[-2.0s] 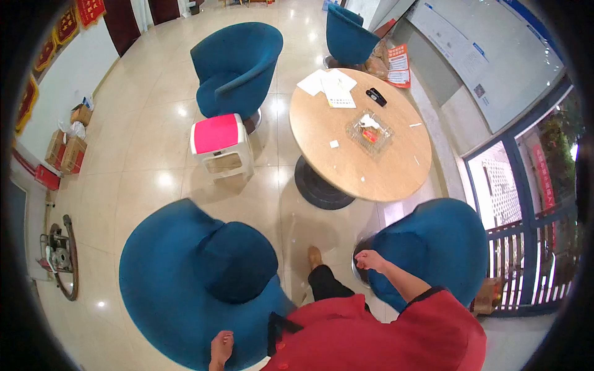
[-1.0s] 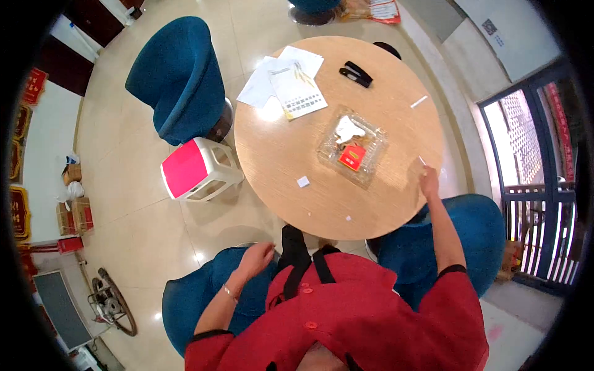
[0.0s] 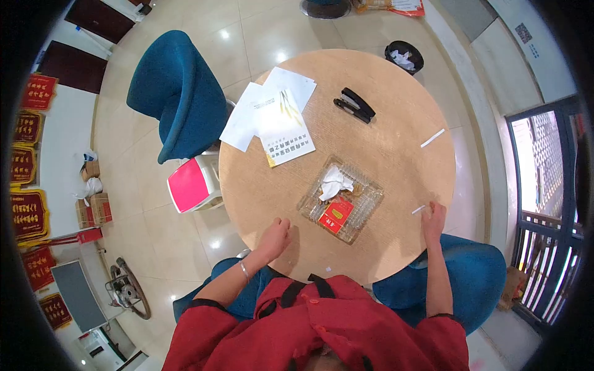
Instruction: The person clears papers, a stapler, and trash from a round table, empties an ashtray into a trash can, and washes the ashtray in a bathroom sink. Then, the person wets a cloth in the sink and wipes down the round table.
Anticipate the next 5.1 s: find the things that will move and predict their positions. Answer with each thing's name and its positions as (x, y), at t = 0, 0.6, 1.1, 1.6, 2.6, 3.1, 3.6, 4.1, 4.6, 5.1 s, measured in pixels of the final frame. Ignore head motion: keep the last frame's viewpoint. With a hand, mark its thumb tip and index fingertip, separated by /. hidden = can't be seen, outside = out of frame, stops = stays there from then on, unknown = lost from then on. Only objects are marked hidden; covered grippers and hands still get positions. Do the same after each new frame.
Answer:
long white paper strip: (432, 138) (431, 143) (423, 207) (409, 210) (350, 209) stops
short white paper strip: (418, 210) (418, 210) (418, 210) (418, 210) (418, 210) (418, 210) (411, 220) (413, 214) (393, 217) hidden
left hand: (289, 234)/(288, 227) (307, 226)/(309, 218) (288, 258)/(287, 252) (288, 265)/(289, 259) (328, 270)/(331, 265) (320, 244)/(322, 236) (278, 258)/(275, 252) (292, 262)/(292, 259) (329, 220)/(329, 208) (239, 146)/(234, 137)
right hand: (425, 211)/(430, 204) (430, 136)/(432, 134) (428, 214)/(429, 199) (414, 219)/(417, 218) (381, 219)/(381, 210) (400, 225)/(403, 219) (412, 209)/(416, 208) (414, 217)/(417, 216) (396, 215)/(399, 213) (316, 158)/(318, 156)

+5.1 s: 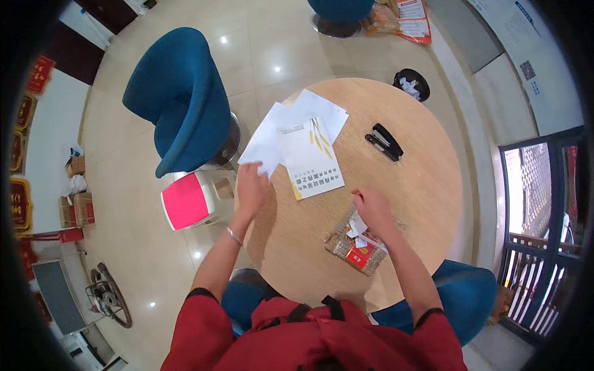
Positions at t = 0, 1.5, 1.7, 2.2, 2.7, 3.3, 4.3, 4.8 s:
white booklet with yellow print: (310, 158) (407, 191) (434, 209) (439, 229) (436, 237) (285, 160) (224, 138) hidden
white paper sheets: (281, 128) (333, 135) (336, 140) (313, 137) (257, 144) (293, 202) (237, 180) (179, 193)
left hand: (267, 176)/(261, 165) (317, 138)/(306, 118) (318, 141)/(307, 127) (290, 141)/(295, 130) (272, 154)/(290, 163) (271, 199)/(278, 187) (207, 179)/(219, 163) (170, 199)/(183, 185)
right hand: (356, 199)/(357, 196) (412, 203)/(411, 197) (421, 213)/(404, 202) (428, 237)/(418, 225) (429, 251)/(421, 243) (288, 226)/(300, 215) (387, 184)/(393, 173) (378, 158)/(390, 144)

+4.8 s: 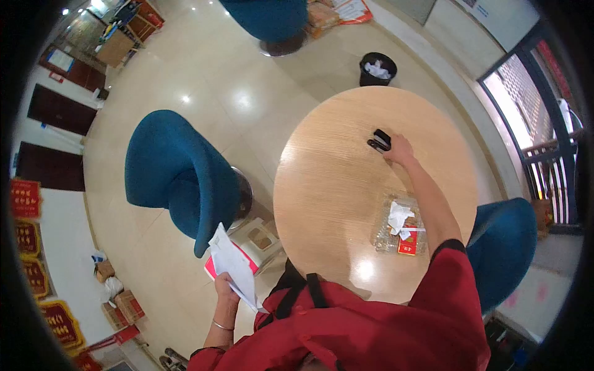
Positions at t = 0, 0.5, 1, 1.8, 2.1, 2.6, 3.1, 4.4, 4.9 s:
black stapler: (382, 142) (345, 190) (335, 232) (331, 149) (313, 103) (290, 69) (231, 10) (155, 4) (124, 22)
white paper sheets: (234, 266) (231, 224) (232, 164) (223, 126) (235, 102) (217, 78) (179, 54) (123, 48) (117, 58)
left hand: (231, 276)/(234, 258) (217, 233)/(226, 221) (232, 162)/(239, 167) (228, 118)/(231, 124) (245, 100)/(246, 106) (235, 71)/(241, 75) (182, 51)/(187, 49) (126, 45)/(130, 41) (116, 59)/(119, 56)
right hand: (387, 158)/(392, 141) (339, 200)/(350, 188) (320, 239)/(338, 232) (317, 154)/(339, 152) (299, 107)/(321, 108) (279, 72)/(297, 71) (226, 14)/(235, 12) (153, 5)/(157, 5) (124, 21)/(127, 21)

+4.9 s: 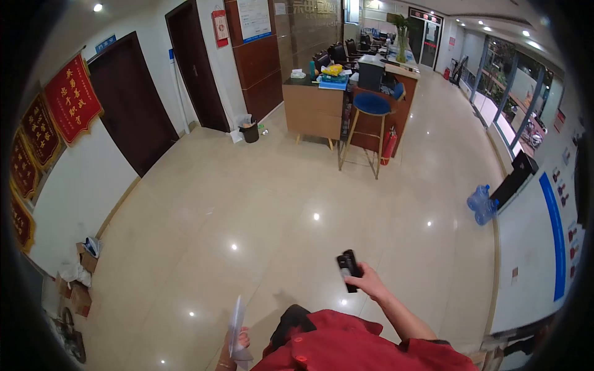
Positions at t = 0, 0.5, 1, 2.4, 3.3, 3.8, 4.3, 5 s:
black stapler: (349, 270) (329, 155) (323, 97) (307, 78) stops
white paper sheets: (239, 329) (230, 200) (255, 144) (268, 100) (268, 99) (271, 98) (277, 92) (290, 82)
small white bottle: hidden hidden (310, 59) (316, 65) (316, 72) (317, 78) stops
left hand: (236, 327)/(246, 329) (238, 195)/(247, 195) (255, 144)/(261, 144) (268, 99)/(271, 101) (268, 98)/(270, 100) (270, 97)/(273, 100) (276, 91)/(279, 92) (294, 80)/(294, 83)
right hand: (347, 279)/(354, 268) (325, 157)/(332, 158) (320, 98)/(324, 100) (315, 76)/(317, 72) (315, 76)/(319, 73) (319, 71)/(322, 65) (334, 72)/(334, 67) (332, 82)/(339, 76)

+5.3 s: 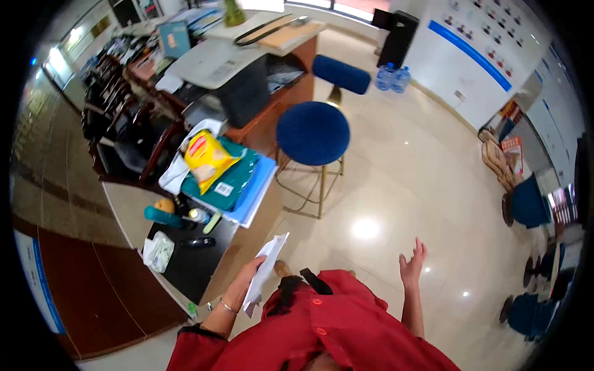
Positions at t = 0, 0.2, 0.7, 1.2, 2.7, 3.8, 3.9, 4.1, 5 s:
white booklet with yellow print: hidden hidden hidden (511, 271) hidden hidden hidden hidden (554, 224)
white paper sheets: (265, 272) (357, 258) (467, 245) (514, 272) (546, 261) (555, 226) stops
left hand: (264, 256)/(272, 263) (347, 245)/(352, 252) (459, 237)/(454, 243) (510, 263)/(506, 267) (543, 255)/(540, 257) (554, 224)/(552, 225) stops
right hand: (401, 257)/(417, 240) (442, 294)/(457, 285) (462, 319)/(469, 320) (401, 351)/(400, 352) (509, 321)/(509, 322) (555, 259)/(554, 259) (554, 261)/(554, 262) (555, 261)/(554, 262) (558, 252)/(557, 251)

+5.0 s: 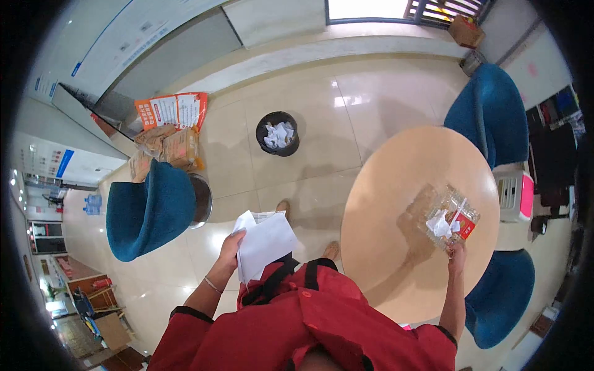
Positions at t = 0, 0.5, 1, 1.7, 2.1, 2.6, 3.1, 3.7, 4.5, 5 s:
square glass ashtray: (452, 219) (316, 138) (294, 147) (280, 133) (276, 128) (283, 131) (290, 136) (284, 133) (281, 126) (281, 126)
white booklet with yellow print: (267, 217) hidden hidden hidden hidden (229, 137) hidden hidden hidden hidden
white paper sheets: (265, 244) (205, 167) (198, 181) (202, 184) (203, 173) (222, 146) (272, 184) (276, 179) stops
long white paper strip: (459, 211) (318, 124) (295, 136) hidden hidden hidden hidden hidden hidden hidden
red cigarette pack: (463, 225) (329, 137) (303, 140) hidden hidden hidden hidden hidden hidden hidden
crumpled white tissue: (440, 224) (306, 149) (288, 153) (271, 140) (269, 137) (276, 139) (281, 144) (276, 139) (283, 131) (278, 134)
left hand: (242, 230)/(248, 231) (193, 165)/(201, 168) (187, 180)/(194, 184) (190, 184)/(195, 188) (190, 173)/(194, 177) (220, 146)/(219, 148) (270, 179)/(270, 182) (265, 140)/(265, 141) (279, 132)/(280, 131) (274, 134)/(275, 134)
right hand: (452, 244)/(452, 234) (323, 153)/(326, 150) (301, 155)/(300, 156) (284, 133)/(286, 136) (282, 126)/(285, 129) (290, 133)/(294, 134) (300, 140)/(304, 138) (291, 136)/(298, 136) (286, 128)/(292, 129) (285, 128)/(291, 129)

